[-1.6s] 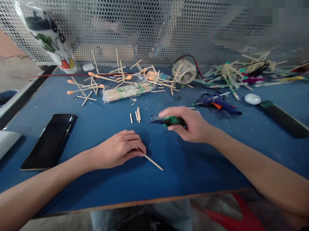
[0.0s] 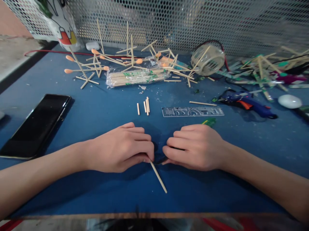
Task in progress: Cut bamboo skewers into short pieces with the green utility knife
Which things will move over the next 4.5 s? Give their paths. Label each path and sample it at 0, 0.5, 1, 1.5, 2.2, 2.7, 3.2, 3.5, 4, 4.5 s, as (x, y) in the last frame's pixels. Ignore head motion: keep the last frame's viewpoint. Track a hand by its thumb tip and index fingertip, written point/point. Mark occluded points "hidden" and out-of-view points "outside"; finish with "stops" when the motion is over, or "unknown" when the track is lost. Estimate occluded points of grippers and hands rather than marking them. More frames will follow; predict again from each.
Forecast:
green utility knife: (187, 141) (187, 142) (186, 141) (184, 140) (183, 144) (189, 148) (186, 142) (186, 141) (186, 146) (186, 146)
right hand: (163, 161)/(170, 153) (163, 161)/(169, 153) (161, 161)/(170, 155) (160, 160)/(169, 156) (160, 157)/(167, 158) (164, 153)/(169, 158) (166, 156)/(170, 160) (164, 156)/(167, 159) stops

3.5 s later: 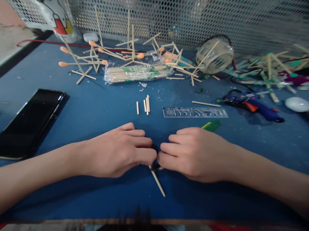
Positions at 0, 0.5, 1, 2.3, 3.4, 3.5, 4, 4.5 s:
right hand: (163, 161)/(166, 164) (164, 161)/(167, 166) (163, 162)/(164, 165) (163, 162)/(165, 165) (163, 163)/(165, 166) (163, 163)/(166, 166) (162, 163)/(170, 160) (163, 162)/(170, 160)

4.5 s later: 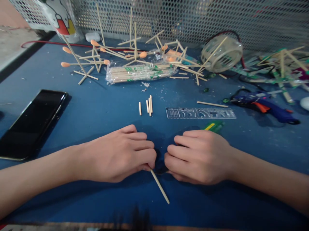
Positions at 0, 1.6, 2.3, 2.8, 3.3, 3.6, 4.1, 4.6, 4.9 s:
right hand: (167, 166)/(175, 163) (167, 162)/(167, 160) (167, 163)/(166, 161) (166, 165)/(168, 161) (165, 163)/(166, 161) (162, 167)/(167, 168) (165, 167)/(167, 163) (165, 165)/(168, 163) (161, 169)/(164, 168)

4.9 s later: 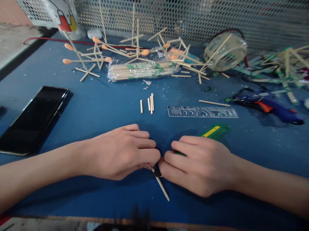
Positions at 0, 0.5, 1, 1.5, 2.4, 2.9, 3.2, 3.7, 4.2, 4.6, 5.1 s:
green utility knife: (192, 150) (191, 145) (191, 144) (190, 145) (190, 143) (191, 145) (190, 146) (190, 144) (190, 144) (189, 146) (190, 146)
right hand: (162, 167)/(165, 166) (166, 162)/(168, 160) (166, 163)/(168, 161) (166, 161)/(170, 163) (165, 164)/(168, 161) (165, 162)/(170, 163) (161, 163)/(168, 165) (165, 161)/(169, 163) (163, 162)/(168, 163) (163, 163)/(169, 165) (164, 162)/(169, 162)

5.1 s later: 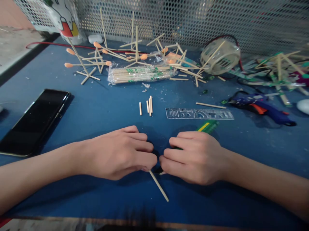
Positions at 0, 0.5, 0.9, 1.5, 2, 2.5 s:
right hand: (162, 162)/(167, 163) (161, 163)/(166, 165) (161, 166)/(167, 164) (162, 166)/(168, 164) (162, 167)/(169, 164) (164, 174)/(167, 163)

